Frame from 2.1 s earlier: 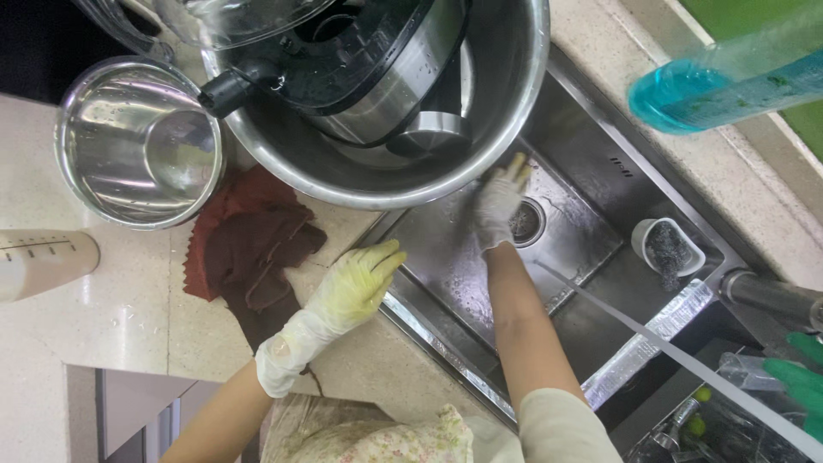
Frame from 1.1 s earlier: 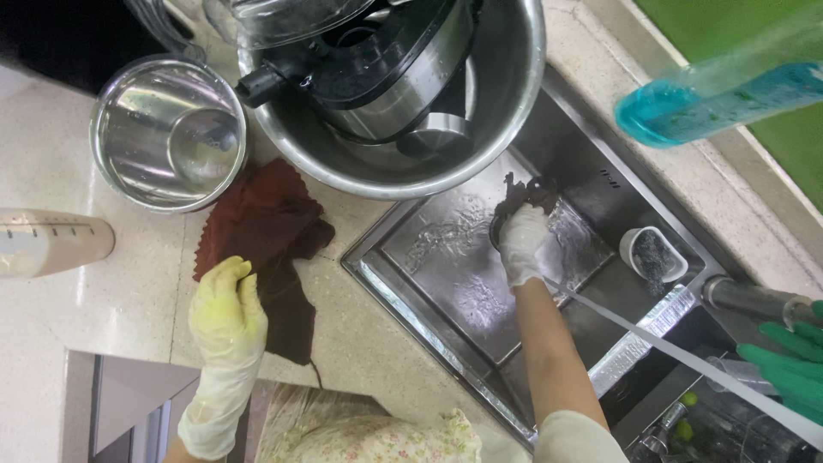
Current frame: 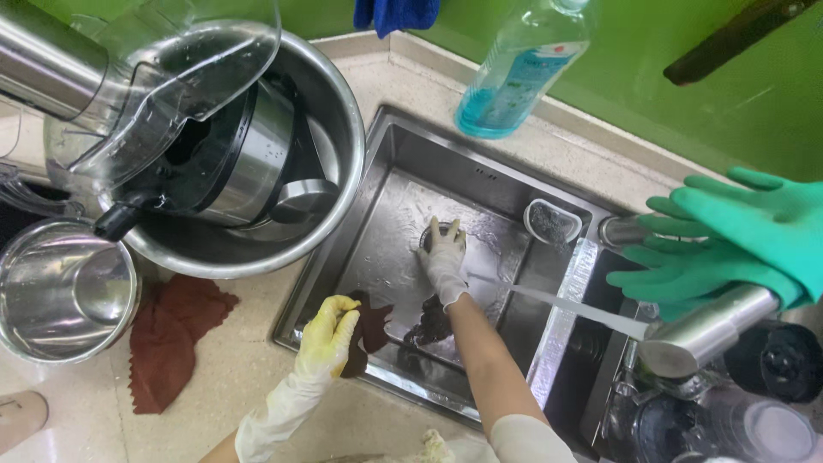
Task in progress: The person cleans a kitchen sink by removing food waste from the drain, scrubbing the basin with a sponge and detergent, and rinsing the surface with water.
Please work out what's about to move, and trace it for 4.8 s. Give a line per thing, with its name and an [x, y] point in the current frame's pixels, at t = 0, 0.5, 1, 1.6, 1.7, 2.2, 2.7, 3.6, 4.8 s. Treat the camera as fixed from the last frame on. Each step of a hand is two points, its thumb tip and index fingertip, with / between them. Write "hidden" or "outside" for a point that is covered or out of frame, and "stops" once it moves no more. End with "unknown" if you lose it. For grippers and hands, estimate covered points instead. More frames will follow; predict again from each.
dark brown cloth: [365, 329] [363, 269] [346, 254] [583, 291] stops
steel wool scrubber: [431, 323] [431, 323] [418, 281] [499, 235] [504, 233] [472, 255] [494, 264] [489, 275] [502, 288]
left hand: [354, 316]/[353, 305] [344, 286]/[340, 278] [338, 277]/[334, 268] [442, 296]/[449, 261] [444, 283]/[453, 252] [457, 275]/[454, 273] [462, 272]/[469, 283] [438, 267]/[449, 275] [476, 313]/[477, 296]
right hand: [417, 253]/[435, 219] [441, 254]/[455, 236] [425, 280]/[431, 268] [496, 267]/[502, 263] [495, 273]/[502, 264] [475, 278]/[479, 272] [487, 270]/[476, 267] [450, 274]/[460, 272] [470, 267]/[456, 268]

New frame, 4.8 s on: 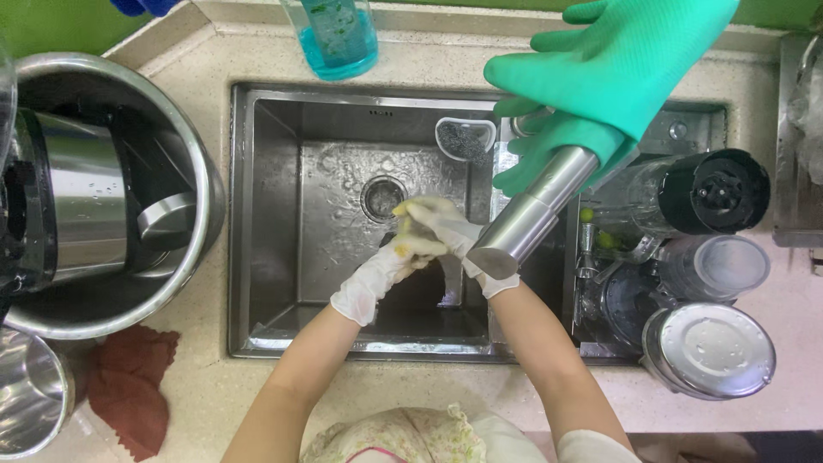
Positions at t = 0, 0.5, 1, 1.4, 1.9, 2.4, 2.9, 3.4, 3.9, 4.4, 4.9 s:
dark brown cloth: [417, 286] [417, 286] [417, 286] [417, 286] [417, 286] [405, 271] [386, 239] [394, 252] [393, 230] [388, 204] [439, 217]
steel wool scrubber: [418, 238] [424, 197] [413, 190] [417, 200] [428, 211] [509, 102] [472, 114] [472, 114] [472, 114] hidden hidden
left hand: [437, 251]/[436, 231] [436, 226]/[417, 183] [420, 185]/[429, 183] [401, 184]/[418, 184] [405, 191]/[408, 194] [398, 251]/[409, 241] [438, 172]/[429, 176] [419, 185]/[408, 193] [371, 193]/[370, 172] [350, 171]/[354, 157] [379, 268]/[385, 215]
right hand: [409, 208]/[398, 214] [435, 182]/[426, 181] [409, 221]/[407, 201] [412, 200]/[413, 182] [424, 188]/[420, 188] [512, 173]/[543, 145] [649, 80]/[632, 60] [417, 211]/[417, 195] [416, 179]/[409, 169] [437, 176]/[433, 153] [504, 256]/[509, 221]

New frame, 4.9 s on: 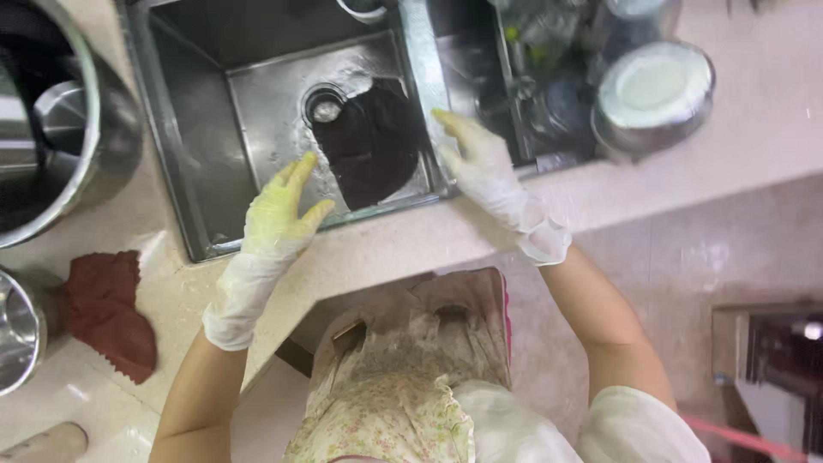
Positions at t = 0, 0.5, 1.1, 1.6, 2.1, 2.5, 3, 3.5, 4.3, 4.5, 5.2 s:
left hand: [332, 212]/[316, 159] [532, 287]/[546, 244] outside/[783, 446] outside outside [799, 453]/outside outside outside outside outside outside
right hand: [441, 158]/[432, 121] [664, 371]/[664, 357] outside outside outside outside outside outside outside outside outside

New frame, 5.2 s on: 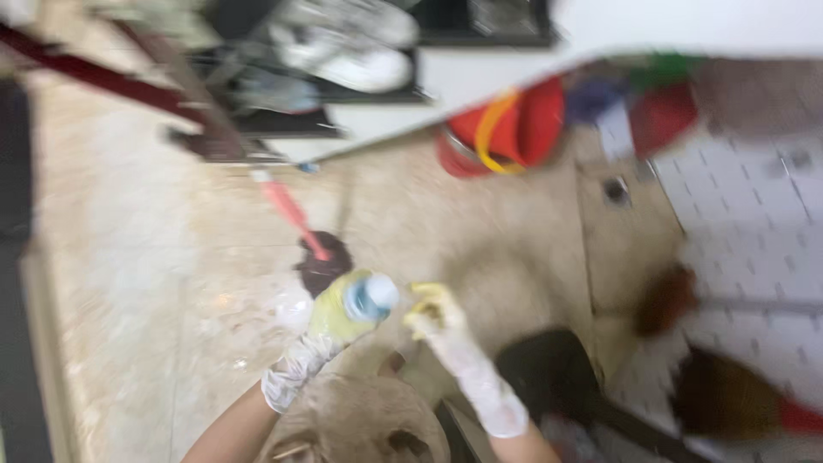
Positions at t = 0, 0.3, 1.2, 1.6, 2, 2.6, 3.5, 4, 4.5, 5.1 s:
small blue cleaner bottle: [366, 298] outside outside outside outside outside outside outside outside outside
white bottle cap: [381, 291] [122, 427] outside outside outside outside outside outside outside outside
left hand: [368, 308]/[358, 283] outside outside outside outside outside outside outside outside outside
right hand: [413, 317]/[416, 300] [293, 387]/[287, 361] outside outside outside outside outside outside outside outside

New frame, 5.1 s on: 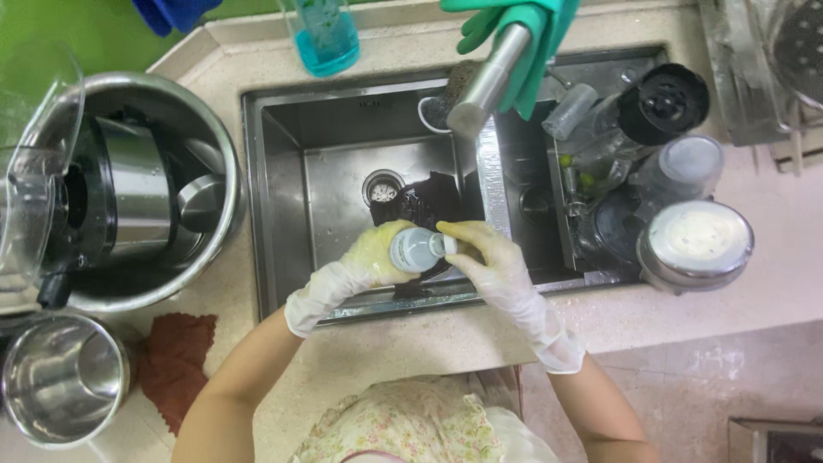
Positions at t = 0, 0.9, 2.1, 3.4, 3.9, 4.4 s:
small blue cleaner bottle: [414, 250] outside outside outside outside hidden
white bottle cap: [449, 244] outside hidden hidden outside hidden
left hand: [416, 277]/[420, 235] outside outside outside outside outside
right hand: [452, 261]/[445, 229] outside outside outside outside outside

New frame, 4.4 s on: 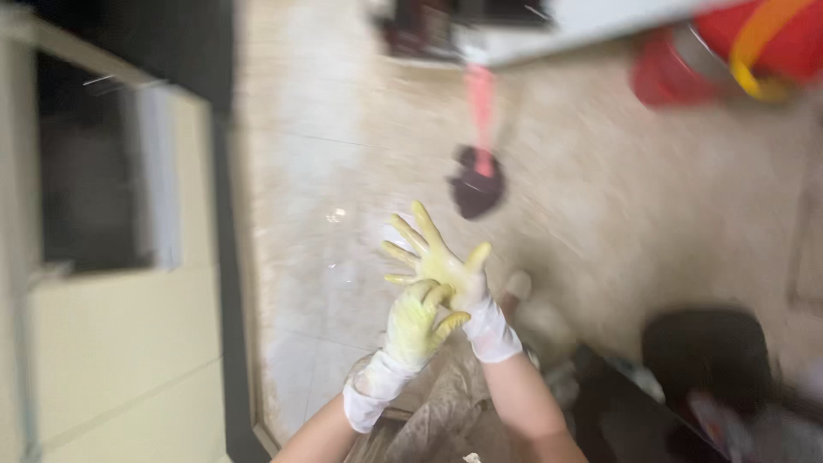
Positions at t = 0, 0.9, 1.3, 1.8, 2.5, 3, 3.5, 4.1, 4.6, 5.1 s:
dark brown cloth: hidden [122, 375] [122, 375] [127, 376] [98, 407] [102, 405] [72, 435] [54, 413] [106, 373] [78, 406]
left hand: [466, 322]/[449, 289] outside outside outside outside outside outside outside outside outside
right hand: [493, 247]/[412, 207] outside outside outside outside outside outside outside outside outside

